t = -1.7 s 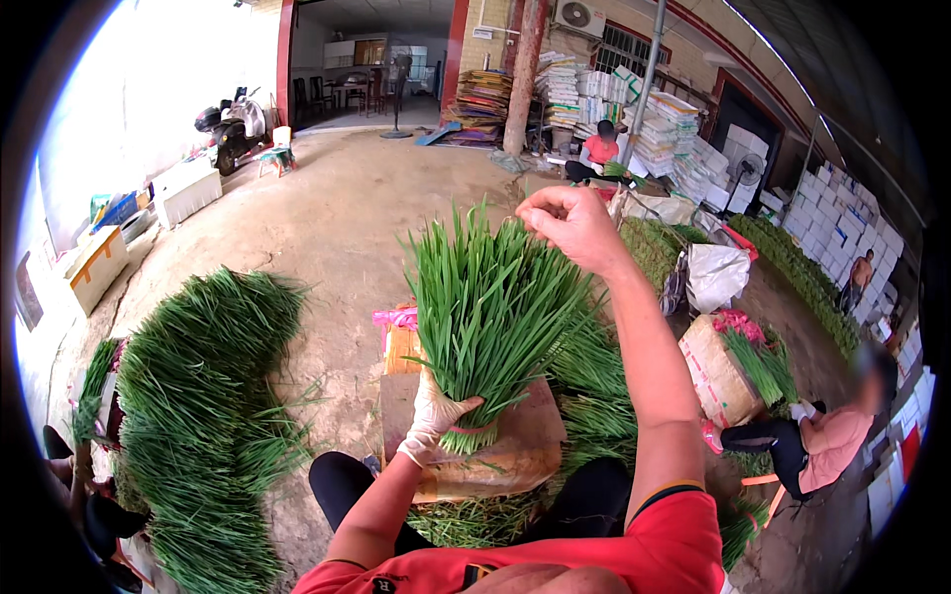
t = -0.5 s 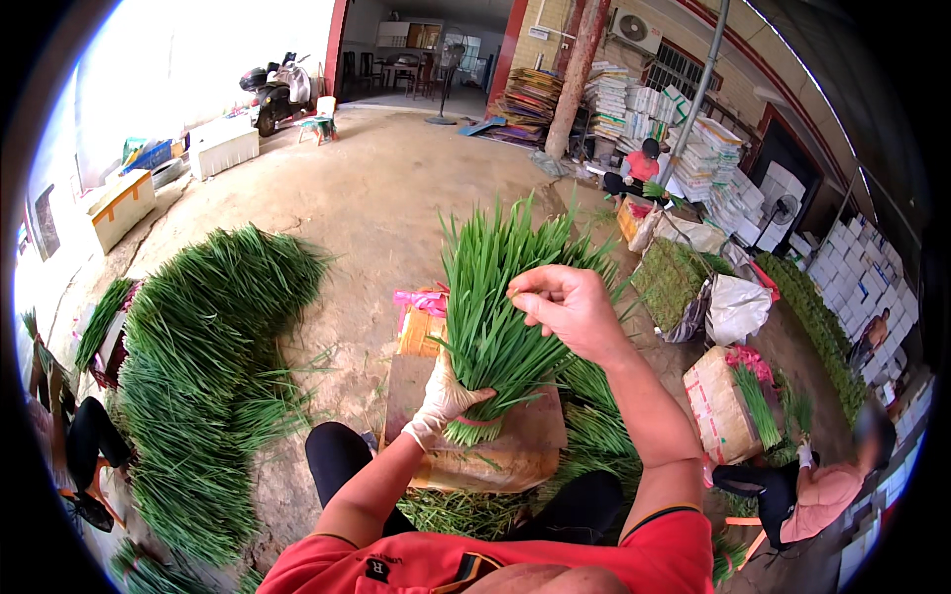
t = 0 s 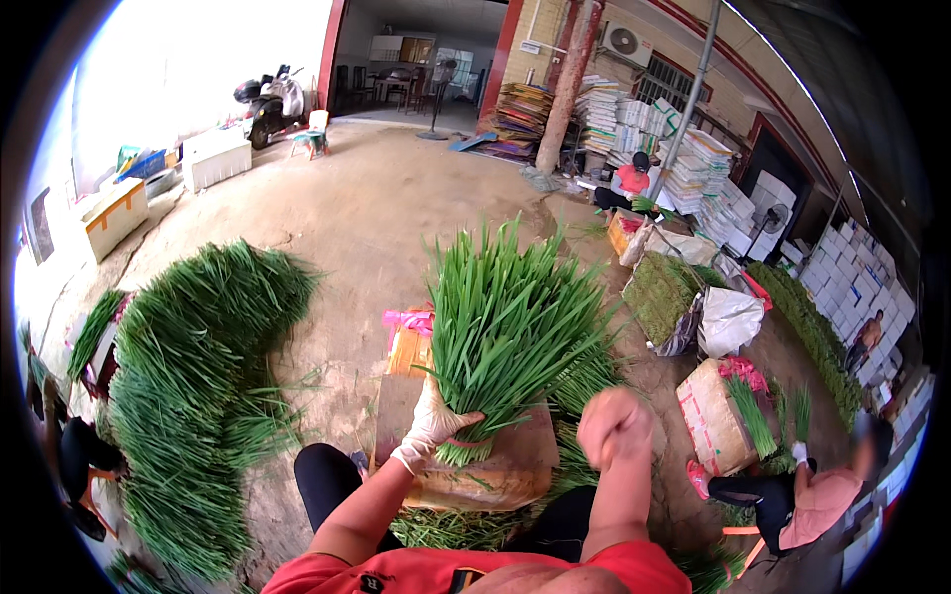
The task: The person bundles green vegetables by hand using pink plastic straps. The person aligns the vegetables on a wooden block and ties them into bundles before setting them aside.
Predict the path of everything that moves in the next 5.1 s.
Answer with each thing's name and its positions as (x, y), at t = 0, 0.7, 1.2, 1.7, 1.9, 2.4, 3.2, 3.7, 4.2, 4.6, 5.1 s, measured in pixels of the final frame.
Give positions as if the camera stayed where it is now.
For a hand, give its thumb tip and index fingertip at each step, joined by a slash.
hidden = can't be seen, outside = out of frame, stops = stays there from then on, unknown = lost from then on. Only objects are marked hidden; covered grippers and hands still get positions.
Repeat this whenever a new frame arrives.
tied bundle of green chives: (498, 342) (473, 312) (159, 452) outside outside outside outside hidden hidden hidden hidden
left hand: (475, 415)/(430, 359) (455, 380)/(396, 323) (156, 494)/(143, 477) unknown
right hand: (587, 440)/(582, 445) (474, 396)/(474, 357) (246, 497)/(210, 440) (347, 336)/(358, 310) (385, 325)/(396, 305) (408, 360)/(412, 352) (432, 310)/(436, 300) (619, 267)/(616, 248) (527, 365)/(531, 353) (525, 362)/(529, 362) (523, 367)/(529, 370)

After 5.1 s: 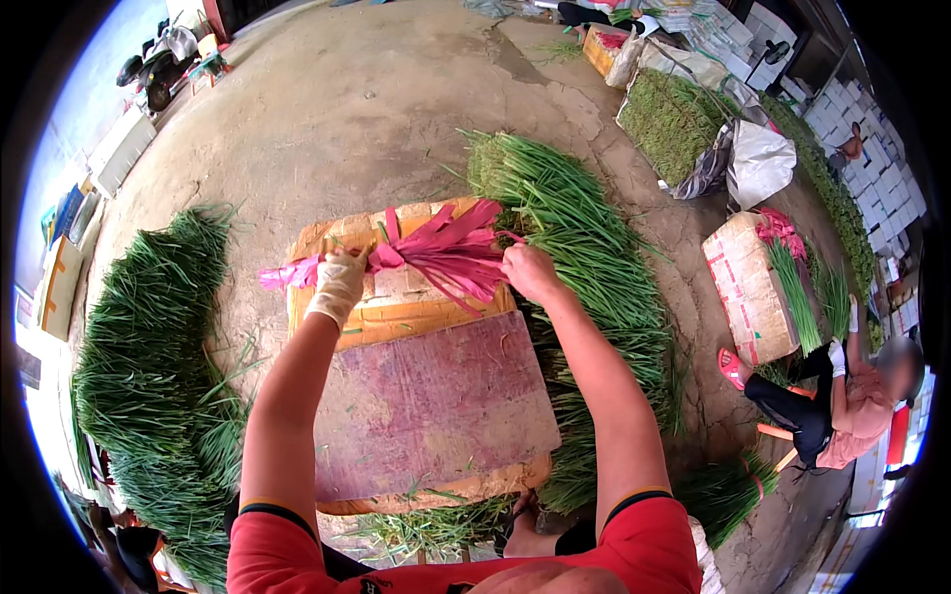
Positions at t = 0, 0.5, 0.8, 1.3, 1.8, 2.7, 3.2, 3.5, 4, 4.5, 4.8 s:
pink plastic strap: hidden hidden hidden hidden (569, 243) (522, 275) (436, 308) (410, 350) (444, 430) (428, 430) (429, 430)
pink plastic strap: hidden hidden hidden hidden hidden (472, 350) (472, 350) (472, 350) (472, 350) (472, 350) (376, 321)
left hand: (355, 271)/(370, 240) (363, 281)/(369, 253) (366, 279)/(370, 255) (365, 273)/(369, 253) (358, 284)/(349, 239) (399, 297)/(399, 297) (324, 292)/(301, 284) (388, 341)/(336, 269) (350, 440)/(353, 405) (377, 442)/(388, 404) (389, 435)/(388, 404)
right hand: (500, 263)/(510, 266) (471, 237)/(467, 229) (467, 241)/(472, 238) (492, 239)/(492, 241) (611, 238)/(615, 237) (667, 241)/(663, 240) (530, 305)/(530, 310) (512, 359)/(517, 355) (549, 401)/(551, 402) (445, 349)/(446, 328) (396, 323)/(396, 305)

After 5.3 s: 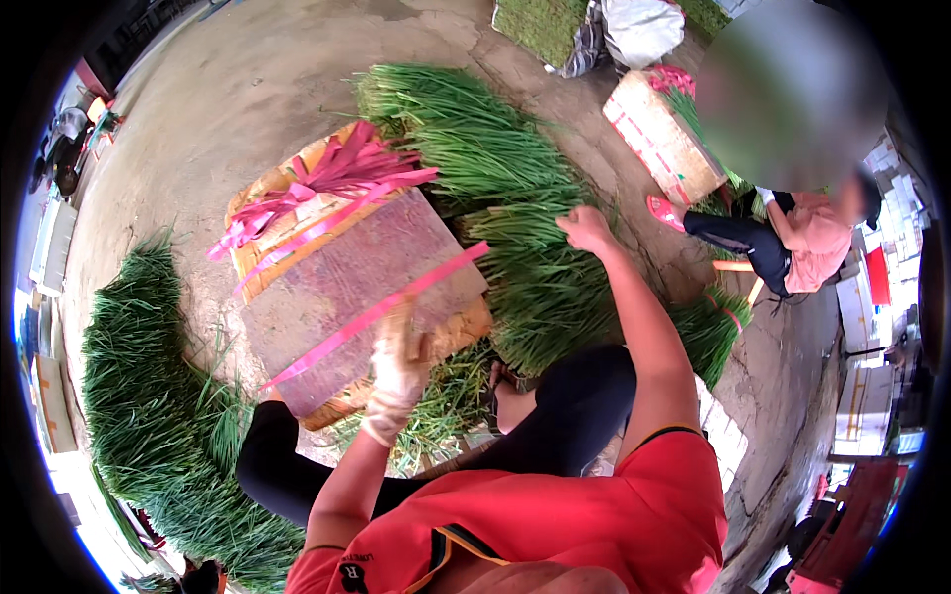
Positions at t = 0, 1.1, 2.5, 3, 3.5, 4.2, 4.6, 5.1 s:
pink plastic strap: (379, 310) (379, 363) (416, 373) (373, 364) (353, 310) (361, 314) stops
left hand: (422, 336)/(410, 298) (438, 433)/(441, 414) (445, 373)/(454, 348) (372, 370)/(352, 326) (290, 348)/(282, 325) (508, 372)/(512, 359) (496, 374)/(488, 343) (503, 367)/(494, 338)
right hand: (558, 218)/(573, 227) (536, 352)/(532, 363) (446, 357)/(428, 339) (366, 309)/(363, 306) (444, 243)/(427, 230) (550, 359)/(547, 373) (541, 340)/(525, 345) (514, 359)/(513, 352)

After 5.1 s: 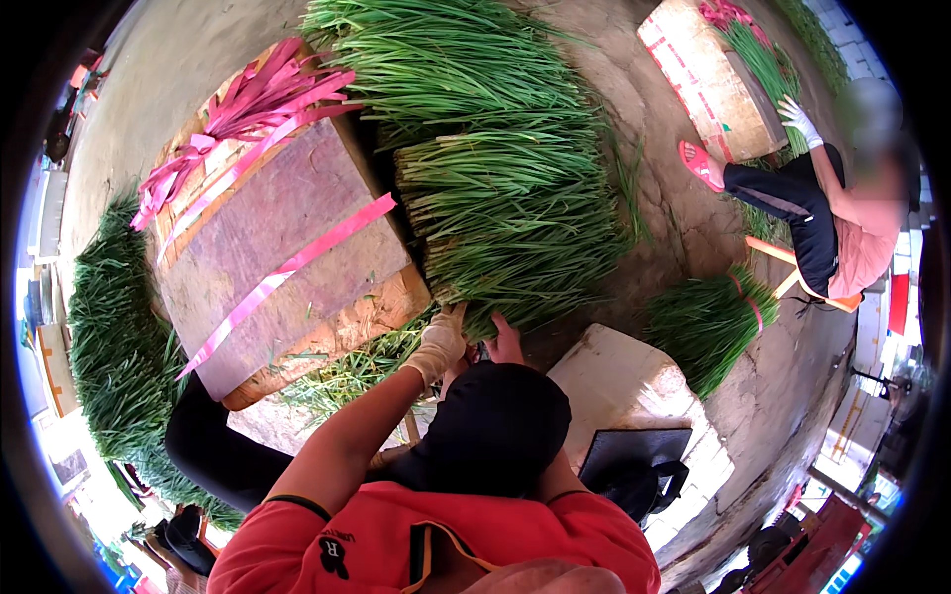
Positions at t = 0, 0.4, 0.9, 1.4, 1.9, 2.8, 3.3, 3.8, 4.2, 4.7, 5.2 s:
loose bunch of green chives: (513, 304) (522, 314) (523, 310) (532, 310) (537, 308) (554, 300) (669, 317) (498, 89) (177, 323) (75, 216) (148, 166)
left hand: (466, 336)/(460, 298) (497, 355)/(489, 336) (489, 330)/(487, 321) (503, 362)/(510, 353) (519, 359)/(518, 342) (515, 357)/(517, 340) (522, 287)/(510, 298) (418, 382)/(495, 209) (182, 353)/(223, 271) (171, 319)/(136, 221) (196, 279)/(164, 188)
right hand: (484, 323)/(485, 313) (531, 320)/(521, 317) (520, 325)/(523, 320) (517, 318)/(524, 320) (533, 328)/(533, 323) (547, 325)/(539, 324) (672, 385)/(651, 370) (559, 396)/(568, 266) (334, 437)/(269, 299) (173, 369)/(142, 259) (211, 263)/(191, 219)

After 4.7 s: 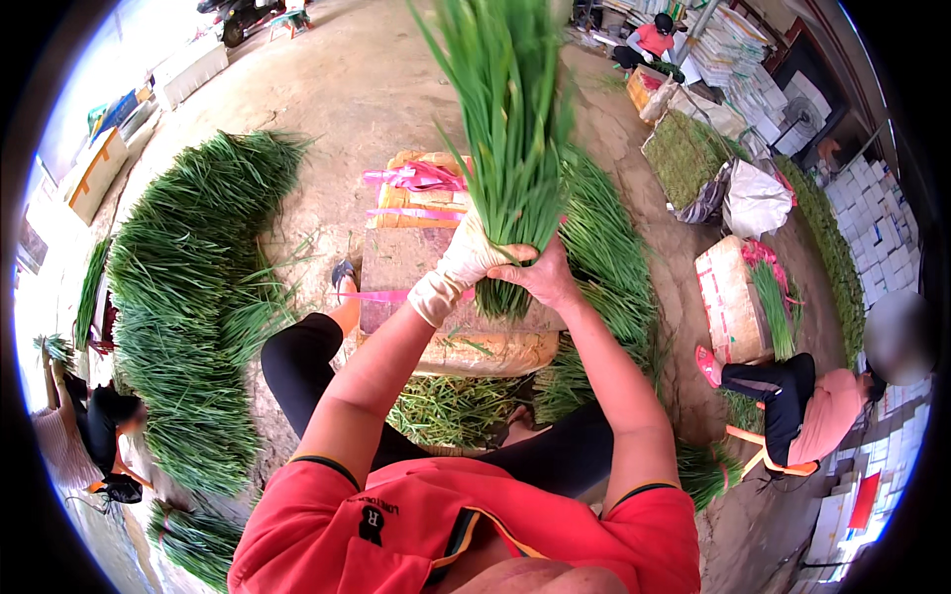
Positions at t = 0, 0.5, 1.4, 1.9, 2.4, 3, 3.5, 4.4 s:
loose bunch of green chives: (508, 156) (527, 183) (587, 250) (590, 259) (601, 281) (609, 301) stops
left hand: (532, 254)/(518, 198) (529, 252)/(529, 201) (603, 216)/(554, 201) (461, 351)/(448, 340) (480, 339)/(470, 340) (443, 409)/(447, 410) (482, 355)/(486, 341) (479, 345)/(477, 334)
right hand: (490, 273)/(512, 216) (495, 252)/(504, 224) (604, 220)/(605, 177) (617, 237)/(630, 193) (624, 262)/(639, 231) (660, 281)/(661, 245) (652, 280)/(648, 242) (645, 285)/(645, 238)

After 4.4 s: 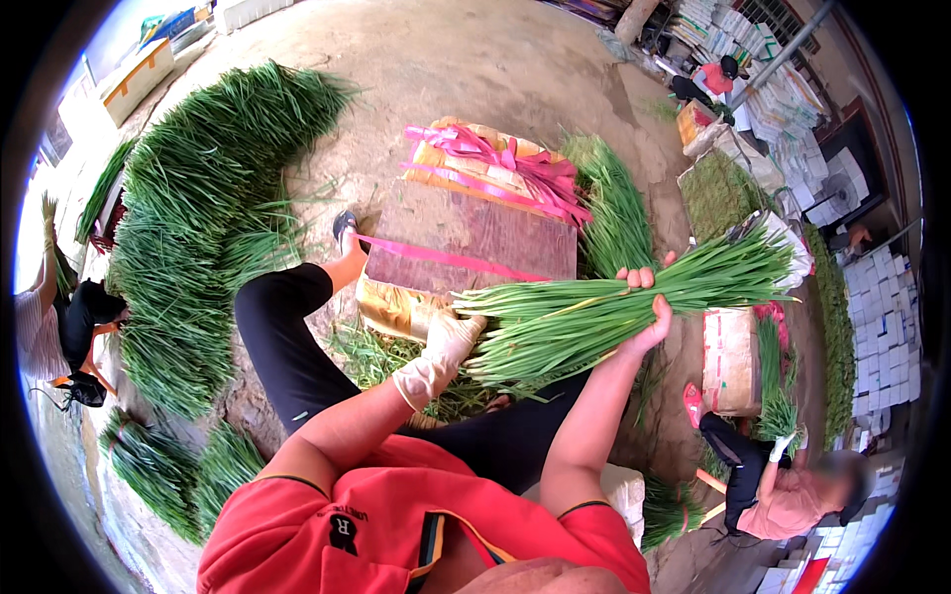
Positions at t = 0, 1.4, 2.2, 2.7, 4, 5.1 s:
loose bunch of green chives: (617, 304) (598, 321) (623, 320) (619, 302) (607, 307) (625, 308)
left hand: (482, 319)/(482, 309) (460, 333)/(464, 310) (468, 349)/(479, 345) (499, 309)/(493, 308) (440, 337)/(441, 349) (439, 374)/(441, 358)
right hand: (662, 297)/(671, 253) (664, 284)/(655, 253) (680, 306)/(682, 270) (649, 291)/(651, 252) (658, 285)/(663, 264) (677, 296)/(685, 281)

